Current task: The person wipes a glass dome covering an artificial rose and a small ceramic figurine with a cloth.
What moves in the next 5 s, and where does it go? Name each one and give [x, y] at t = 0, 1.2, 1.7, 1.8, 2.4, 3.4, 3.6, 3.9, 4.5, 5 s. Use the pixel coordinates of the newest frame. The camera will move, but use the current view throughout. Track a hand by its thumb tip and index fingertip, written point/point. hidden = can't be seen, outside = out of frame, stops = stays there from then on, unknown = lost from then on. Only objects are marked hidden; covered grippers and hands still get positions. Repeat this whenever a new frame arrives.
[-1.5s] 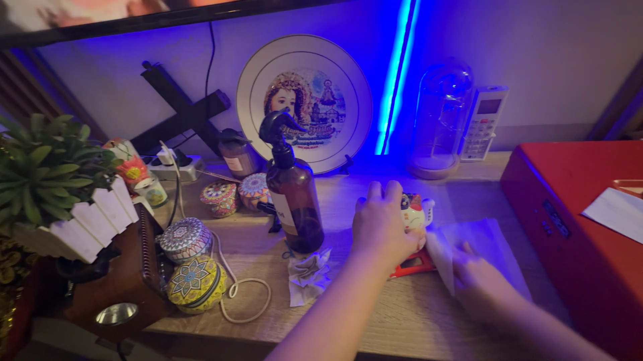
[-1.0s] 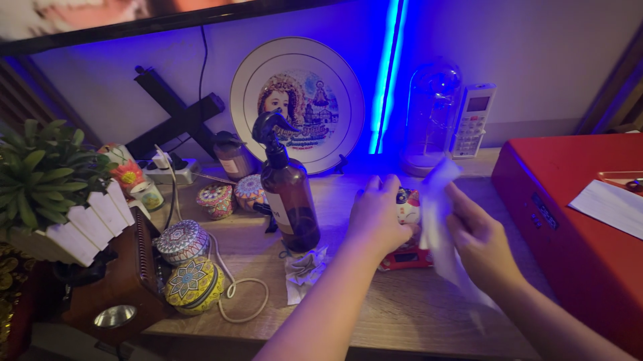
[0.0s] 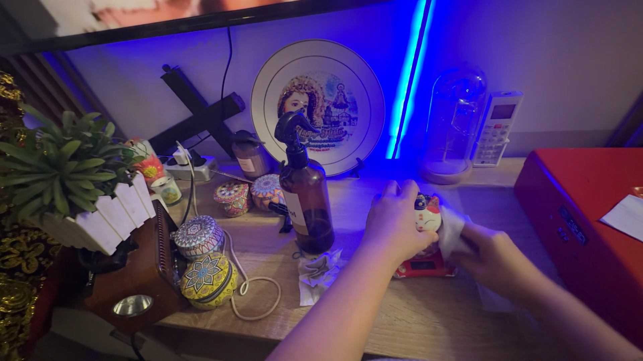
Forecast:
white wiping cloth: [457, 236] [469, 194] [465, 213] [451, 210] [451, 217] [454, 225] [462, 235] [455, 240] [461, 235] [465, 240]
left hand: [434, 241]/[410, 192] [414, 250]/[434, 202] [434, 194]/[394, 170] [431, 194]/[396, 171] [433, 193]/[395, 171] [432, 191]/[394, 171] [431, 194]/[393, 173] [428, 196]/[391, 174] [433, 190]/[394, 168] [429, 185]/[400, 170]
right hand: [449, 259]/[446, 231] [508, 170]/[480, 166] [455, 192]/[439, 183] [445, 199]/[434, 204] [445, 216]/[429, 227] [440, 205]/[429, 206] [432, 197]/[427, 203] [445, 216]/[440, 224] [444, 212]/[432, 221] [435, 201]/[425, 206]

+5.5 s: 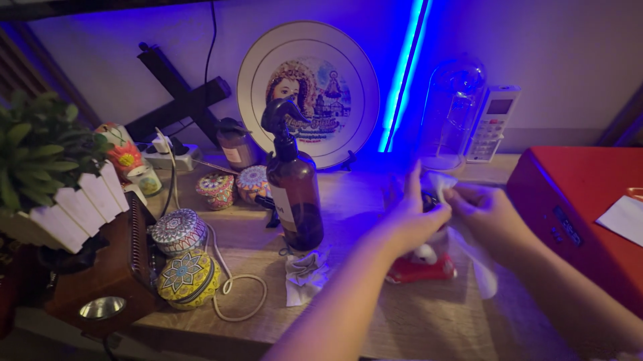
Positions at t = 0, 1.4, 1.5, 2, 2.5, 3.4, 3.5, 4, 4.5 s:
white lucky cat figurine on red base: [426, 239] [424, 257] [426, 255] [425, 256] [426, 258] [424, 256] stops
white wiping cloth: [460, 231] [445, 210] [450, 216] [456, 212] [456, 219] [460, 229] stops
left hand: [447, 205]/[406, 156] [437, 227]/[406, 189] [435, 226]/[409, 193] [435, 227]/[403, 199] [436, 229]/[399, 194] [436, 228]/[405, 196] [437, 228]/[405, 192] [438, 228]/[404, 188] [437, 229]/[409, 187]
right hand: [447, 195]/[440, 196] [450, 199]/[437, 195] [454, 205]/[438, 198] [457, 212]/[445, 200] [457, 227]/[449, 211] [450, 244]/[443, 234] [456, 235]/[448, 225] [449, 239]/[441, 227] [452, 243]/[442, 235]

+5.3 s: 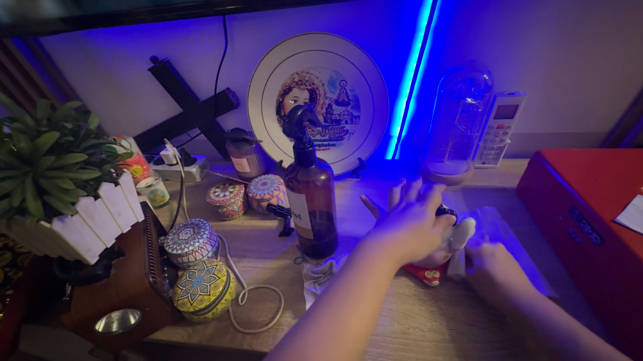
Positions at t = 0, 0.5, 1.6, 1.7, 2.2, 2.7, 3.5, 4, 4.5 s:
white lucky cat figurine on red base: [437, 244] [434, 246] [431, 243] [432, 244] [429, 241] [429, 241] [423, 235] [423, 238] [419, 238]
white wiping cloth: [487, 239] [489, 267] [487, 268] [489, 273] [486, 256] [488, 239] [479, 220] [460, 226] [465, 233]
left hand: [452, 222]/[440, 186] [451, 223]/[431, 194] [445, 222]/[422, 187] [447, 221]/[422, 185] [446, 220]/[422, 187] [445, 220]/[422, 186] [419, 239]/[446, 203] [437, 197]/[419, 162] [433, 198]/[433, 159]
right hand: [465, 258]/[459, 252] [468, 290]/[460, 281] [459, 297]/[457, 291] [459, 307]/[455, 299] [454, 284]/[456, 278] [457, 257]/[456, 258] [485, 233]/[477, 217] [447, 252]/[439, 241] [453, 263]/[448, 256]

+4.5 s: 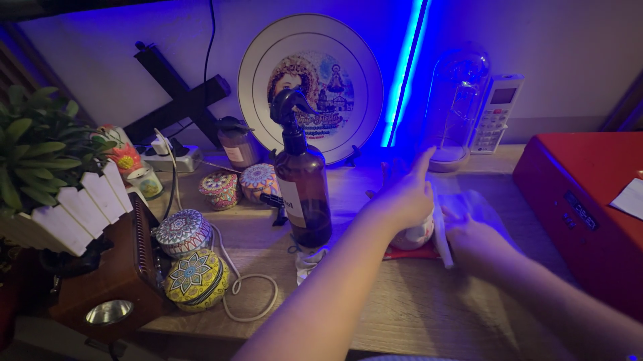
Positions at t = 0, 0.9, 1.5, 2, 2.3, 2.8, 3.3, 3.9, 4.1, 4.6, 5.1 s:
white wiping cloth: [462, 219] [466, 223] [470, 227] [469, 225] [469, 252] [472, 243] [458, 202] [473, 248] [467, 225] [461, 205] [471, 260]
left hand: [431, 183]/[431, 142] [430, 187]/[423, 152] [430, 185]/[422, 150] [433, 188]/[429, 152] [427, 185]/[425, 151] [433, 181]/[432, 143] [434, 187]/[431, 151] [427, 188]/[420, 151] [431, 187]/[433, 151] [432, 185]/[427, 152] [429, 183]/[390, 154]
right hand: [449, 248]/[445, 241] [460, 265]/[457, 253] [465, 263]/[450, 240] [457, 259]/[448, 244] [455, 294]/[433, 259] [458, 262]/[445, 250] [434, 224]/[428, 217] [456, 287]/[448, 271] [449, 255]/[444, 244] [446, 232]/[438, 225] [457, 271]/[451, 239]

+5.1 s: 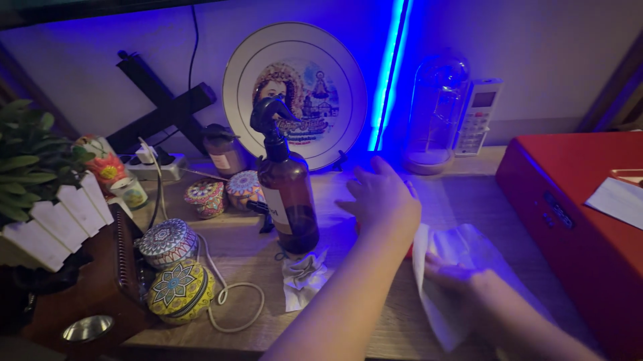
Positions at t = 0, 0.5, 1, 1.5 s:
white wiping cloth: [454, 261] [468, 220] [457, 212] [467, 237]
left hand: [409, 186]/[372, 158] [423, 195]/[414, 181] [419, 199]/[415, 188] [422, 193]/[416, 182]
right hand: [441, 272]/[434, 240] [481, 216]/[475, 191] [432, 229]/[426, 227] [444, 265]/[439, 252]

